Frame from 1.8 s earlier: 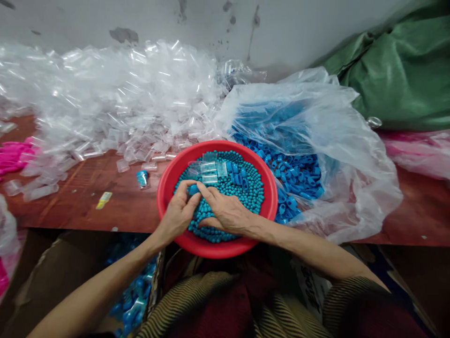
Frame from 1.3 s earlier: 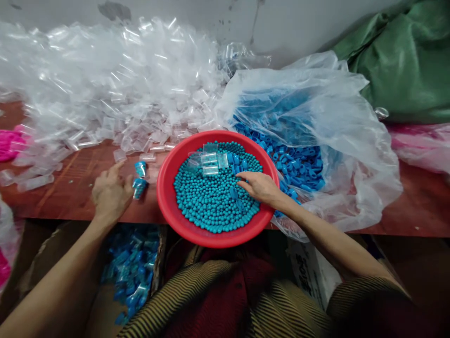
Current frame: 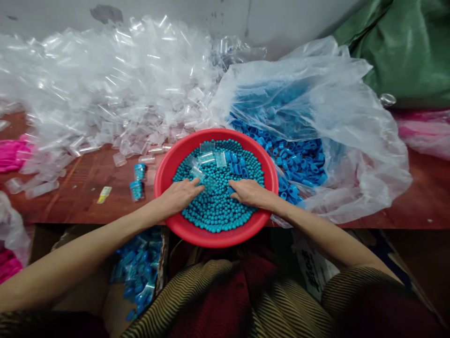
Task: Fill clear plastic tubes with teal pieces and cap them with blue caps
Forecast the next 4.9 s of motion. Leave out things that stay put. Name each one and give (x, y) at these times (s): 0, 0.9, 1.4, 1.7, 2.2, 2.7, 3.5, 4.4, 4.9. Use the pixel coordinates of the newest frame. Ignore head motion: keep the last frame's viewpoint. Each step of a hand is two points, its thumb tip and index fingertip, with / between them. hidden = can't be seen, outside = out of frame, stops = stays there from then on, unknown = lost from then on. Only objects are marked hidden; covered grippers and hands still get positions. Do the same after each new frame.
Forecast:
clear plastic tube: (205, 187) (221, 186) (220, 188) (219, 191) (219, 192) (218, 190) (218, 189) (213, 190) (176, 193)
blue cap: hidden hidden (237, 170) (227, 175) (223, 182) (220, 180) (218, 180) (213, 182) (177, 181)
left hand: (194, 193)/(201, 191) (230, 194)/(228, 188) (229, 186)/(224, 186) (229, 185)/(224, 185) (227, 190)/(225, 180) (225, 183)/(223, 177) (226, 186)/(223, 172) (219, 182)/(216, 176) (181, 180)/(178, 174)
right hand: (232, 196)/(232, 191) (233, 184)/(234, 182) (233, 176)/(232, 174) (229, 177)/(222, 175) (227, 183)/(219, 180) (225, 187)/(216, 181) (212, 210)/(214, 170) (207, 216)/(209, 165) (204, 208)/(204, 165)

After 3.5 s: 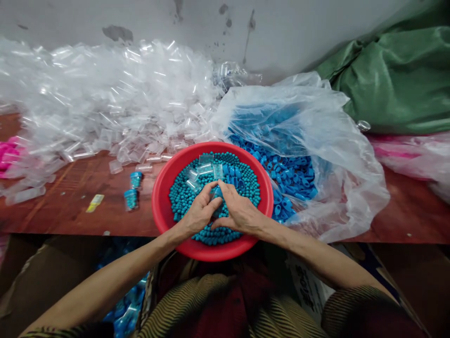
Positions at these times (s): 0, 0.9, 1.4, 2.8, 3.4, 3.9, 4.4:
clear plastic tube: (217, 200) (211, 201) (176, 203) hidden (131, 226) stops
blue cap: (217, 192) (212, 193) (178, 191) hidden (135, 219) stops
clear plastic tube: hidden hidden hidden hidden (208, 194) (215, 198) (225, 196)
blue cap: hidden hidden hidden hidden (228, 173) (232, 178) (238, 179)
left hand: (225, 198)/(222, 184) (219, 194)/(216, 188) (183, 191)/(179, 184) unknown
right hand: (211, 221)/(214, 182) (205, 228)/(210, 177) (203, 219)/(205, 177) (216, 210)/(214, 200) (231, 178)/(234, 179) (234, 185)/(233, 182) (242, 182)/(237, 180)

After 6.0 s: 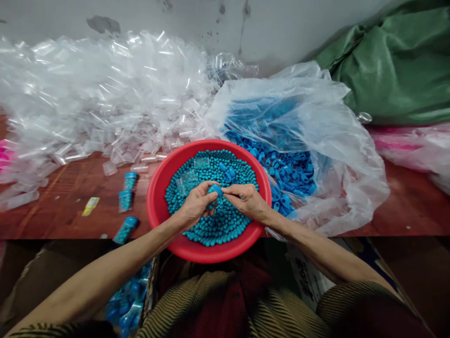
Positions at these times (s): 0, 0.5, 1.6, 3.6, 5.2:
clear plastic tube: (212, 200) (209, 199) (211, 200) (125, 198) (132, 205)
blue cap: (216, 191) (211, 189) (213, 189) (131, 193) (135, 198)
left hand: (223, 192)/(220, 185) (218, 194)/(215, 182) (219, 194)/(217, 183) (134, 195)/(132, 188) (233, 193)/(226, 189)
right hand: (225, 195)/(218, 196) (218, 188)/(213, 173) (215, 191)/(207, 183) (211, 210)/(206, 193) (235, 173)/(232, 171)

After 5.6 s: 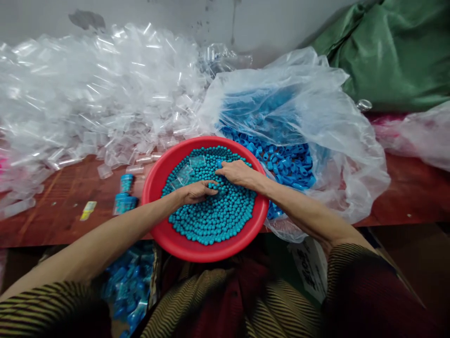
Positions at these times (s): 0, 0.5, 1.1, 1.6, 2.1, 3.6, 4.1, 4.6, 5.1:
clear plastic tube: (212, 190) (207, 195) (206, 197) (204, 198) (204, 202) (195, 201) hidden hidden hidden
blue cap: (219, 173) (218, 178) (210, 186) (207, 189) (206, 193) (195, 195) hidden hidden hidden
clear plastic tube: hidden hidden hidden hidden hidden hidden hidden (201, 182) (213, 193)
left hand: (221, 195)/(219, 187) (216, 187)/(211, 190) (214, 192)/(211, 186) (210, 195)/(209, 180) (211, 197)/(211, 186) (199, 197)/(201, 191) (150, 188)/(148, 183) (197, 187)/(199, 193) (217, 195)/(215, 191)
right hand: (222, 174)/(218, 176) (218, 183)/(216, 179) (214, 186)/(214, 186) (213, 191)/(211, 189) (220, 201)/(208, 200) (196, 224)/(191, 185) (213, 200)/(209, 190) (229, 183)/(225, 174) (234, 181)/(232, 182)

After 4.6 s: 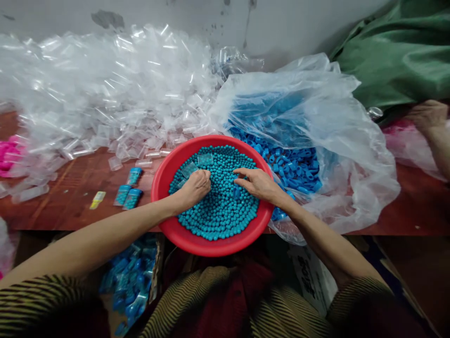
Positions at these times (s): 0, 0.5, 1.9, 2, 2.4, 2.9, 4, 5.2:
clear plastic tube: (207, 178) (217, 191) (219, 187) (218, 186) (217, 191) (218, 190) (210, 189) (132, 187)
blue cap: (237, 189) (237, 182) (228, 176) (228, 175) (226, 172) (223, 180) (214, 180) hidden
left hand: (203, 183)/(204, 189) (222, 193)/(220, 188) (229, 184)/(227, 177) (228, 181)/(224, 176) (230, 185)/(223, 183) (228, 186)/(224, 179) (223, 187)/(218, 169) (135, 181)/(133, 167)
right hand: (235, 181)/(231, 172) (240, 179)/(237, 181) (233, 177)/(227, 175) (233, 176)/(226, 172) (232, 176)/(229, 178) (230, 181)/(231, 185) (211, 202)/(213, 173) (226, 191)/(219, 183)

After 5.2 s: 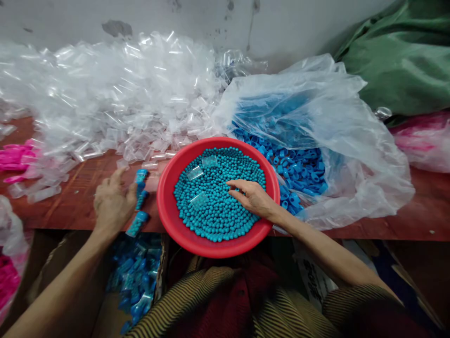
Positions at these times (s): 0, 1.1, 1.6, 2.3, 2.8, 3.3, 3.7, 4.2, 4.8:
clear plastic tube: (199, 200) (227, 193) (224, 190) (214, 191) (206, 197) (204, 199) (203, 203) (208, 200) (210, 199)
handful of blue caps: hidden (262, 148) (264, 151) (235, 172) (238, 175) (233, 173) stops
blue cap: hidden hidden hidden hidden hidden (229, 181) (227, 176) (213, 190) (214, 189)
left hand: (142, 182)/(140, 168) (241, 190)/(233, 186) (237, 190)/(233, 185) (225, 190)/(220, 188) (214, 189)/(208, 189) (212, 192)/(210, 190) (214, 194)/(208, 197) (217, 197)/(214, 187) (216, 195)/(216, 184)
right hand: (230, 192)/(223, 184) (260, 159)/(256, 148) (257, 157)/(258, 148) (235, 176)/(233, 172) (246, 175)/(242, 177) (231, 185)/(229, 184) (232, 182)/(232, 182) (216, 194)/(217, 193) (221, 194)/(216, 189)

